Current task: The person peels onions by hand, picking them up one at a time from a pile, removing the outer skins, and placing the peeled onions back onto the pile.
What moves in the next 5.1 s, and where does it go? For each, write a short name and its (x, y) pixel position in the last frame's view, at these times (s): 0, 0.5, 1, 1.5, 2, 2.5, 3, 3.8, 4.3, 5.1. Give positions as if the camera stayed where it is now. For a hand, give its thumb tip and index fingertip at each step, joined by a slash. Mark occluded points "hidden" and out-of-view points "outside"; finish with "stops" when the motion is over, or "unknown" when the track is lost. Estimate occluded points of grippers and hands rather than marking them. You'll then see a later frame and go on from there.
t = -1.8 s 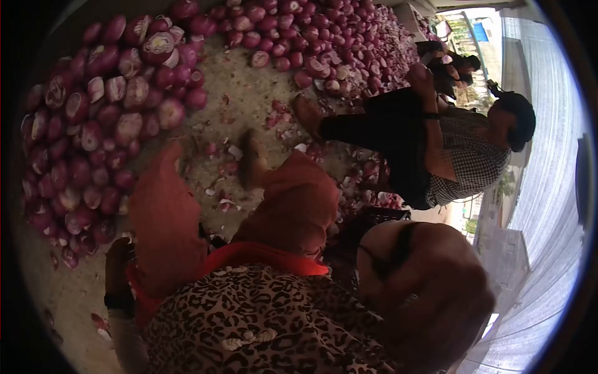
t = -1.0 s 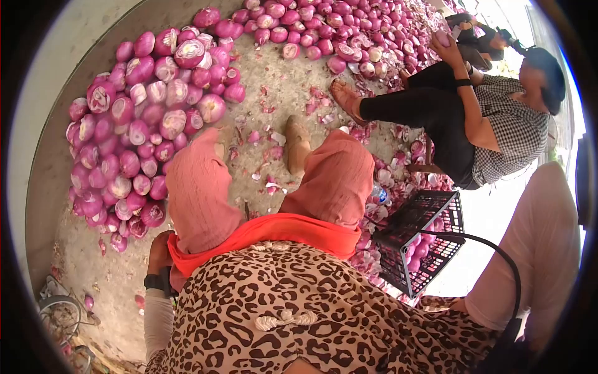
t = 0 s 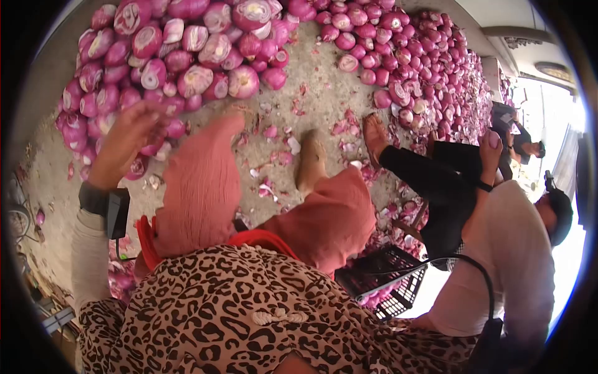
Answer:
small round red onion: (340, 21) (340, 21) (340, 21) (340, 21) (340, 21) (342, 20) (330, 46) (299, 79) (296, 99) (288, 84)
left hand: (156, 112)/(164, 107) (342, 79)/(343, 77) (297, 92)/(296, 90) (300, 98)/(298, 98) (292, 77)/(293, 77) (285, 70)/(286, 71) (280, 71)/(282, 70) (301, 65)/(303, 73) (299, 91)/(292, 103) (289, 61)/(297, 83)
right hand: (568, 244)/(571, 227) (476, 138)/(471, 127) (435, 124)/(430, 116) (436, 102)/(432, 92) (343, 68)/(344, 67) (337, 21)/(349, 16) (346, 43)/(332, 41) (315, 89)/(310, 80) (301, 105)/(299, 87) (296, 97)/(305, 71)

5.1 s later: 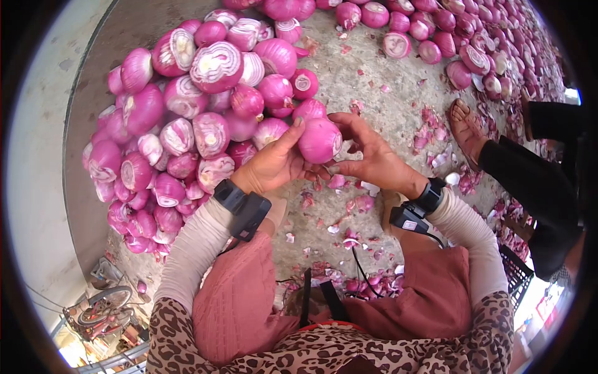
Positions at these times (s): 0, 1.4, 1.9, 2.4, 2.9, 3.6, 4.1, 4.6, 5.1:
small round red onion: (319, 140) (266, 148) (105, 104) stops
white-streaked cut red onion: (396, 45) (396, 45) (396, 45) (396, 45) (396, 45) (397, 49) (379, 108) (385, 148) (372, 143)
left hand: (297, 116)/(331, 134) (279, 169)/(275, 132) (102, 139)/(88, 120) (300, 207)/(304, 202) (297, 194)/(302, 189) (299, 186)/(308, 177) (338, 135)/(344, 113) (364, 170)/(361, 130) (358, 155)/(360, 134)
right hand: (335, 167)/(331, 116) (355, 171)/(350, 154) (373, 166)/(370, 153) (371, 174)/(368, 164) (405, 72)/(414, 59) (397, 55)/(410, 36) (398, 125)/(376, 82) (397, 177)/(383, 116) (375, 179)/(369, 113)

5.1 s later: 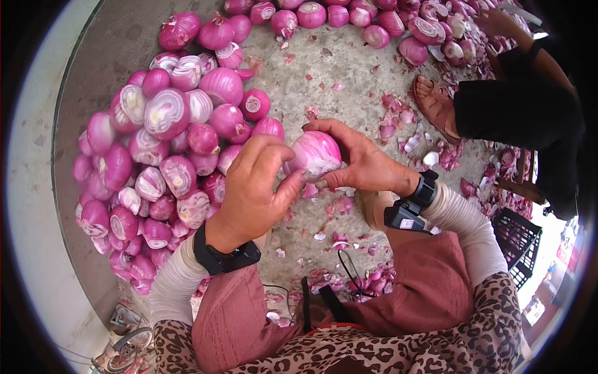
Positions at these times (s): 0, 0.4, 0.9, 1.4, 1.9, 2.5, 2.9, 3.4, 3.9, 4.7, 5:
white-streaked cut red onion: (313, 155) (320, 157) (307, 168) (309, 175) (306, 186) (308, 186) (320, 170) (319, 190) (317, 194) (302, 198) (252, 197)
left hand: (299, 172)/(291, 153) (300, 163)/(287, 136) (311, 193)/(299, 133) (308, 202)/(307, 145) (306, 206)/(309, 159) (304, 193)/(307, 169) (287, 163)/(306, 182) (312, 185)/(315, 177) (307, 185)/(314, 181) (292, 197)/(309, 183) (239, 200)/(251, 178)
right hand: (321, 191)/(306, 125) (324, 188)/(316, 123) (336, 184)/(319, 141) (350, 143)/(352, 134) (331, 192)/(317, 177) (343, 173)/(324, 145) (334, 188)/(312, 144) (332, 205)/(315, 169) (331, 206)/(312, 169) (328, 207)/(307, 175) (332, 186)/(319, 174)

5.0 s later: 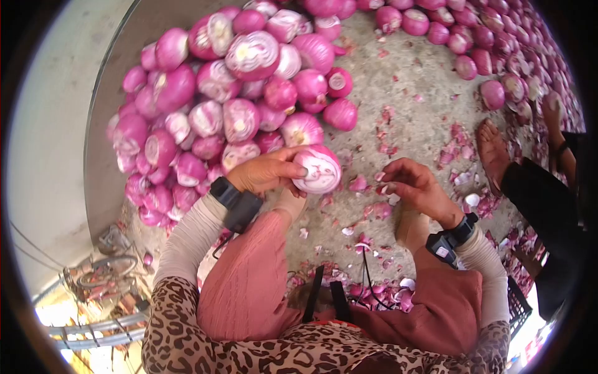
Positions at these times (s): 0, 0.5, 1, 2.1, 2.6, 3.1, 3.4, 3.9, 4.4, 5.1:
white-streaked cut red onion: (316, 169) (143, 207) (160, 188) (169, 182) stops
large halved red onion: (492, 93) (492, 93) (492, 93) (492, 93) (492, 93) (492, 93) (492, 93) (492, 92) (505, 93) (407, 154)
left hand: (304, 167)/(319, 150) (131, 216)/(149, 200) (154, 189)/(163, 183) (163, 196)/(163, 199) (167, 194)/(166, 196) (252, 175)/(256, 160) (341, 167)/(345, 156) (326, 150)/(329, 144) (322, 151)/(325, 146) (387, 166)/(388, 136)
right hand: (393, 188)/(386, 172) (404, 179)/(399, 168) (406, 178)/(402, 168) (407, 176)/(404, 166) (419, 172)/(417, 163) (439, 144)/(437, 137) (478, 100)/(483, 93) (483, 88)/(502, 79) (518, 90)/(509, 83) (444, 132)/(403, 133)

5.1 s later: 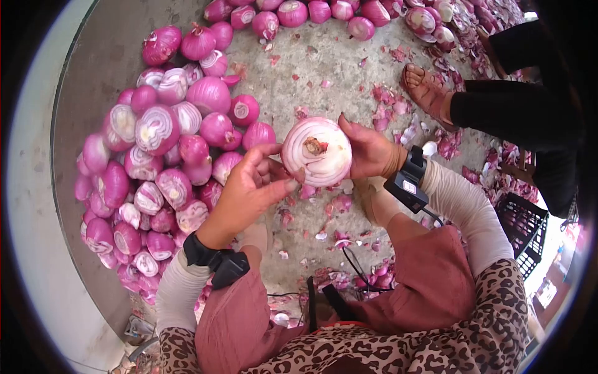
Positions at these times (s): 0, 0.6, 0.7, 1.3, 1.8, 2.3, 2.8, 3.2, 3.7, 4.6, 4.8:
large halved red onion: (317, 151) (313, 163) (313, 163) (327, 154) (320, 158) (327, 154) (314, 169) (279, 169) (264, 159) (291, 182) (227, 204)
left hand: (291, 179)/(285, 147) (293, 180)/(299, 163) (291, 182)/(296, 168) (296, 200)/(292, 191) (289, 185)/(291, 176) (296, 211)/(302, 199) (311, 204)/(289, 135) (265, 181)/(282, 150) (237, 159)/(262, 139) (286, 213)/(281, 161) (224, 227)/(215, 180)
right hand: (341, 112)/(303, 135) (335, 132)/(305, 147) (333, 135)/(304, 150) (354, 120)/(313, 139) (351, 125)/(307, 146) (358, 122)/(316, 143) (336, 133)/(303, 164) (323, 175)/(305, 192) (327, 189)/(307, 174) (319, 173)/(306, 168) (320, 179)/(311, 177)

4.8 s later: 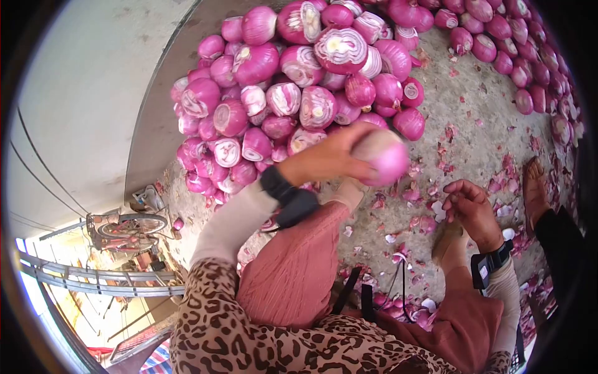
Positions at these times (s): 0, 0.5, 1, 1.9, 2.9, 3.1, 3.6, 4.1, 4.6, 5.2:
large halved red onion: (379, 157) (162, 162) (188, 60) stops
red onion with pale streaks: hidden (481, 8) (481, 8) (481, 8) (481, 8) (481, 8) (481, 8) (481, 8) (479, 8) (490, 49)
left hand: (375, 175)/(384, 131) (148, 154)/(158, 150) (198, 63)/(185, 51) (391, 184)/(404, 169) (383, 177)/(392, 163) (384, 175)/(393, 163) (391, 173)/(399, 158) (389, 170)/(400, 155) (380, 163)/(392, 148) (383, 168)/(393, 154)
right hand: (454, 195)/(448, 188) (461, 195)/(456, 187) (469, 194)/(465, 185) (489, 155)/(487, 141) (492, 276)/(508, 220) (502, 279)/(531, 214) (509, 119)/(515, 107) (498, 69)/(497, 51) (480, 7)/outside (489, 53)/(503, 37)

